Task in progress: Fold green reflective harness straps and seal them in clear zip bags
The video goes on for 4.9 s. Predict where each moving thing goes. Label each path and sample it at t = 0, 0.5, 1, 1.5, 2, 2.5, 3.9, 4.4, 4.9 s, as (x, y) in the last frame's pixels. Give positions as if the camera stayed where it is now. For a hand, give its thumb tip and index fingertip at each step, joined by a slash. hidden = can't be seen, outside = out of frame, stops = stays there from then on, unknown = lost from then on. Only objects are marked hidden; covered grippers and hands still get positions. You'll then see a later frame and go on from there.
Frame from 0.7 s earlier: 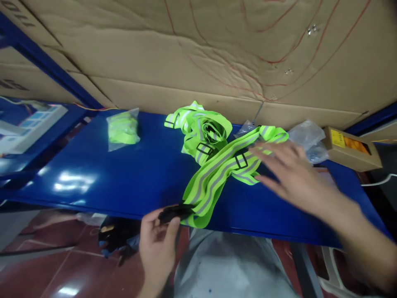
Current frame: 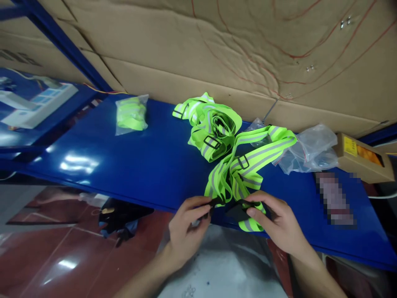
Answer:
green reflective harness with black buckle: (242, 170) (244, 173) (246, 172) (245, 169) (250, 176) (300, 136) (222, 180) (209, 170) (237, 168)
left hand: (207, 214)/(211, 210) (221, 212)/(230, 206) (226, 211)/(234, 212) (232, 216)/(240, 213) (215, 210)/(232, 196) unknown
right hand: (247, 210)/(243, 203) (250, 208)/(244, 206) (254, 200)/(249, 203) (243, 189)/(240, 194) (245, 263)/(261, 174) (233, 208)/(233, 155) (268, 224)/(255, 218) (272, 190)/(268, 189) (262, 126)/(258, 125)

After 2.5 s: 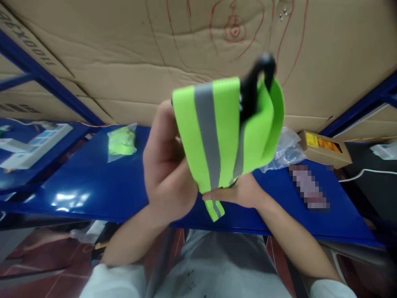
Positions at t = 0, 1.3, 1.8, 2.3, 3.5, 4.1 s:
green reflective harness with black buckle: (223, 141) (200, 184) (190, 179) (215, 172) (230, 180) (229, 177)
left hand: (209, 141)/(202, 115) (145, 163)/(132, 159) (144, 181)/(129, 179) (167, 225)/(175, 228) (209, 253)/(227, 245) (223, 217)/(242, 207)
right hand: (200, 201)/(200, 161) (240, 214)/(231, 212) (246, 186)/(244, 187) (233, 134)/(231, 135) (228, 257)/(224, 231) (235, 235)/(231, 232)

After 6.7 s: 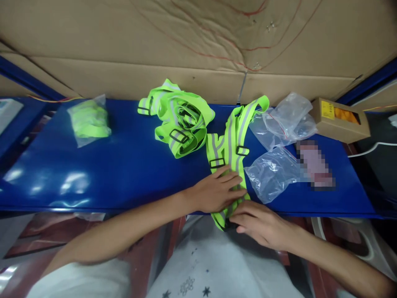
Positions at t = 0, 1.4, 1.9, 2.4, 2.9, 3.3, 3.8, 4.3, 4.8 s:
green reflective harness with black buckle: (230, 161) (233, 161) (232, 161) (231, 168) (230, 181) (230, 182) (229, 180) (226, 175) (226, 173)
left hand: (236, 200)/(244, 193) (242, 192)/(250, 184) (227, 181)/(247, 173) (243, 182)/(254, 173) (239, 173)/(247, 169) (239, 173)/(247, 168) (239, 176)/(247, 171) (234, 168)/(244, 164) (237, 164)/(246, 160)
right hand: (239, 230)/(231, 224) (235, 214)/(235, 215) (222, 219)/(223, 195) (226, 219)/(223, 203) (230, 210)/(226, 201) (226, 225)/(222, 200) (230, 216)/(224, 199) (231, 185)/(228, 174) (224, 200)/(221, 180)

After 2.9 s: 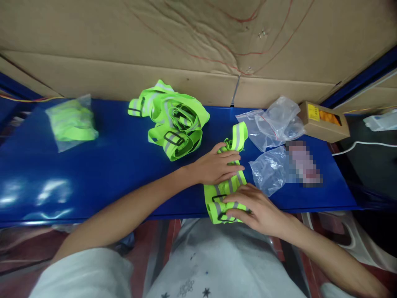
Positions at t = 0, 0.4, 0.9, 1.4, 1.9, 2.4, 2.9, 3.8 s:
green reflective harness with black buckle: (226, 182) (226, 183) (226, 181) (222, 176) (222, 174) (223, 181) (221, 178) (213, 181)
left hand: (234, 174)/(242, 170) (234, 174)/(242, 169) (235, 177)/(242, 171) (229, 169)/(239, 165) (232, 165)/(241, 161) (234, 172)/(242, 167) (230, 167)/(240, 160) (224, 156)/(223, 150)
right hand: (228, 211)/(223, 203) (224, 227)/(219, 201) (228, 217)/(221, 200) (227, 186)/(224, 176) (221, 202)/(217, 182) (225, 197)/(226, 185) (230, 179)/(222, 172) (217, 194)/(216, 183)

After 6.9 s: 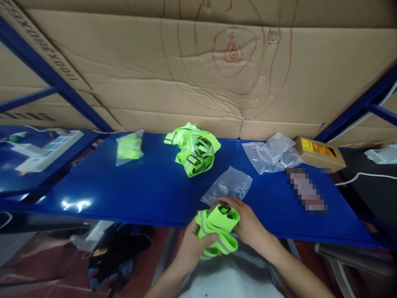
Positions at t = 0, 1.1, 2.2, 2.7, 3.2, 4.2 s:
green reflective harness with black buckle: (217, 229) (232, 241) (215, 209) (215, 210) (214, 205) (203, 201)
clear zip bag: (228, 186) (231, 192) (238, 181) (233, 175) (231, 171) (241, 170)
left hand: (220, 236)/(213, 218) (209, 240)/(229, 238) (220, 213)/(215, 204) (220, 209)/(211, 197) (216, 203)/(210, 194) (205, 200)/(196, 190)
right hand: (229, 217)/(217, 203) (232, 210)/(230, 215) (237, 206)/(229, 205) (238, 198)/(232, 197) (223, 204)/(218, 201) (250, 180)/(248, 170)

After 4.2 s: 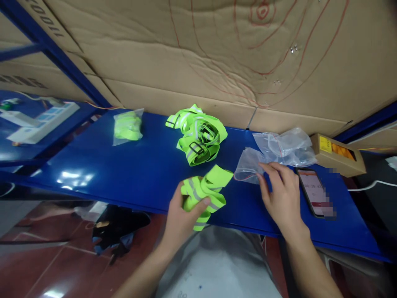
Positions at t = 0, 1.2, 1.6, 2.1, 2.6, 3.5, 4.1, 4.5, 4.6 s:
green reflective harness with black buckle: (205, 195) (219, 191) (239, 179) (247, 163) (237, 179) (240, 183) (235, 178) (240, 168) (237, 165)
clear zip bag: (251, 166) (270, 141) stops
left hand: (207, 195)/(198, 181) (196, 177)/(209, 173) (227, 200)/(227, 177) (229, 171)/(237, 172) (221, 182)/(231, 185) (227, 175)/(238, 170) (227, 167)/(227, 160) (223, 165)/(228, 154) (216, 164)/(233, 161)
right hand: (259, 177)/(259, 166) (225, 192)/(230, 175) (240, 188)/(247, 173) (262, 179)/(281, 147) (242, 183)/(244, 156) (253, 182)/(242, 185) (258, 190)/(248, 185) (269, 163)/(268, 174) (271, 161)/(275, 174)

